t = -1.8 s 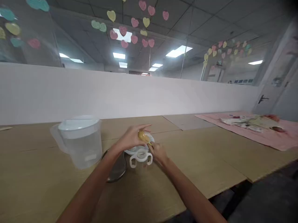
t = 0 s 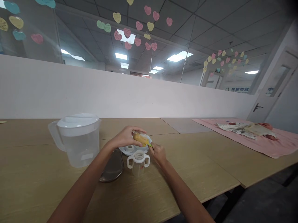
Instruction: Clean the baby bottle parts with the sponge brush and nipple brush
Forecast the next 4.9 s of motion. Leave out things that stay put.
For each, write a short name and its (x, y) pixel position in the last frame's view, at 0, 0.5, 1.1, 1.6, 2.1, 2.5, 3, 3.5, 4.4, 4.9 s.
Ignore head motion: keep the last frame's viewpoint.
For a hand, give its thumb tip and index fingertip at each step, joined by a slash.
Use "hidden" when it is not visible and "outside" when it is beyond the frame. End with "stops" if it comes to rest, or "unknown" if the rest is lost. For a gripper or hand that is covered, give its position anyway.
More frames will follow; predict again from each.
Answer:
clear bottle cap: (136, 135) (138, 136) (137, 137) (138, 138) (138, 140) (140, 138) (142, 139) (137, 136) (139, 137) (136, 137)
left hand: (144, 147)/(147, 134) (143, 147)/(148, 135) (143, 148)/(148, 137) (144, 149)/(149, 137) (143, 151)/(149, 139) (145, 150)/(151, 139) (147, 151)/(153, 140) (142, 146)/(145, 135) (143, 150)/(149, 139) (143, 147)/(146, 136)

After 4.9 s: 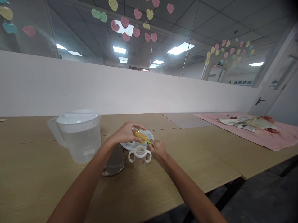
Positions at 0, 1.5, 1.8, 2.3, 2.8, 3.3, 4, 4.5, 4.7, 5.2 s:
yellow sponge brush with green handle: (147, 140) (147, 136) (151, 131) (151, 132) (151, 131) (150, 132) (149, 134) (150, 132) (151, 134) (152, 132)
clear bottle cap: (136, 132) (135, 132) (110, 143) (116, 150) stops
clear silicone nipple: hidden hidden (138, 141) (138, 141) (138, 140) (137, 139) (135, 130) (135, 129) (136, 132) (115, 150)
left hand: (144, 142)/(146, 131) (139, 139)/(141, 129) (117, 142)/(117, 132) (118, 150)/(121, 138) (140, 141)/(144, 138) (139, 142)/(139, 140) (136, 127)/(137, 125) (137, 127)/(137, 126) (136, 131)/(138, 128) (118, 151)/(118, 147)
right hand: (147, 142)/(149, 145) (151, 139)/(154, 143) (154, 135)/(158, 140) (154, 136)/(157, 141) (155, 136)/(157, 141) (154, 136)/(157, 141) (151, 136)/(157, 143) (152, 135)/(157, 143) (153, 136)/(158, 143) (156, 135)/(158, 139)

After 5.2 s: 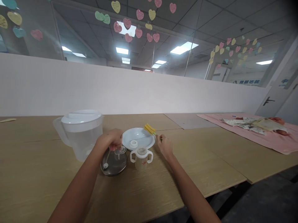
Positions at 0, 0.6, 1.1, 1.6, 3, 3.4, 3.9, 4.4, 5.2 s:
yellow sponge brush with green handle: (154, 133) (150, 136) (150, 136) (152, 136) (161, 125) (161, 121) (151, 133) (141, 140) (149, 149)
baby bottle with white handles: (142, 159) (142, 159) (142, 159) (142, 159) (142, 159) (143, 158) (133, 129) (129, 131) (151, 159)
white collar ring: (134, 144) (134, 144) (134, 144) (142, 129) (118, 161) stops
clear silicone nipple: (117, 150) (118, 158) stops
left hand: (120, 151)/(120, 148) (129, 146)/(128, 144) (137, 145)/(136, 144) (142, 133)/(142, 125) (139, 144)/(135, 144) (147, 162)/(150, 146) (142, 134)/(141, 122) (134, 136)/(139, 135) (158, 162)/(160, 143)
right hand: (157, 136)/(160, 140) (159, 140)/(157, 140) (158, 140)/(156, 141) (160, 139)/(158, 142) (165, 136)/(163, 133) (165, 134)/(164, 128) (158, 140)/(159, 145) (146, 143)/(150, 146) (156, 148)/(159, 146)

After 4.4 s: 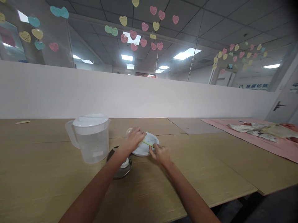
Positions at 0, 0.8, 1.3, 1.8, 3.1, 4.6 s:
yellow sponge brush with green handle: (146, 143) (154, 152) (160, 158) stops
baby bottle with white handles: (134, 134) (155, 162) (147, 167) stops
weighted straw with round disc: hidden (112, 159) (112, 159) (112, 160) (134, 125) (139, 122)
thin wire nipple brush: hidden (142, 143) (142, 143) hidden (149, 112) (147, 109)
left hand: (139, 139)/(143, 138) (163, 165)/(165, 146) (132, 146)/(132, 141) (119, 158)/(118, 153) (137, 127)/(141, 125) (141, 124)/(143, 123)
right hand: (151, 147)/(154, 149) (160, 151)/(163, 150) (161, 143)/(161, 144) unknown

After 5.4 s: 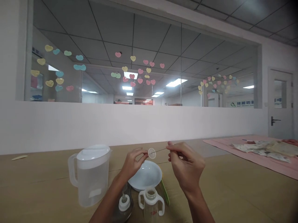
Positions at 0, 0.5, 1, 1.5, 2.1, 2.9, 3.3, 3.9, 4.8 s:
white collar ring: (124, 203) (124, 203) (124, 203) (124, 203) (124, 203) (124, 203) (124, 203) (128, 199) (148, 173)
clear silicone nipple: (124, 199) (124, 199) (124, 199) (124, 199) (124, 199) (124, 199) (124, 199) (127, 196) (149, 169)
weighted straw with round disc: (149, 154) (151, 153) (147, 150) (143, 147) (145, 173) (152, 164) (155, 185) (154, 197) hidden
thin wire nipple brush: (161, 150) (165, 148) (154, 142) (184, 138) (154, 168) hidden hidden (145, 175) (145, 175)
left hand: (148, 156)/(150, 154) (151, 154)/(152, 153) (147, 152)/(150, 149) (144, 150)/(146, 148) (144, 171)/(148, 173) (155, 162)/(157, 163) (154, 184)/(156, 185) (127, 197)/(127, 195) (145, 167)/(149, 169)
right hand: (170, 147)/(167, 152) (176, 143)/(176, 139) (161, 130)/(157, 139) (227, 139)/(207, 139) (163, 164)/(162, 170) (163, 167)/(164, 173) (162, 167)/(163, 172) (161, 168)/(162, 173) (141, 179)/(143, 160)

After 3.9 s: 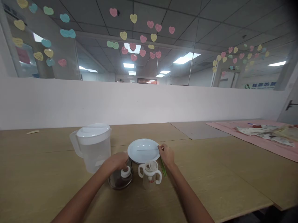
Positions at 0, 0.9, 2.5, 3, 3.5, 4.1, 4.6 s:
white collar ring: (126, 172) (145, 152) (148, 167) (150, 166) (148, 167) (149, 166) (147, 169)
clear silicone nipple: (125, 168) (145, 149) (150, 162) (151, 160) (149, 160) (149, 160) (148, 162)
left hand: (125, 169)/(125, 168) (142, 147)/(146, 149) (150, 182)/(155, 158) (151, 180)/(155, 159) (152, 181)/(150, 165) (152, 176)/(145, 166) (149, 173)/(157, 155)
right hand: (159, 146)/(160, 150) (138, 157)/(140, 140) (153, 165)/(151, 159) (149, 168)/(153, 159) (155, 167)/(150, 157) (156, 162)/(153, 164) (157, 160)/(152, 166)

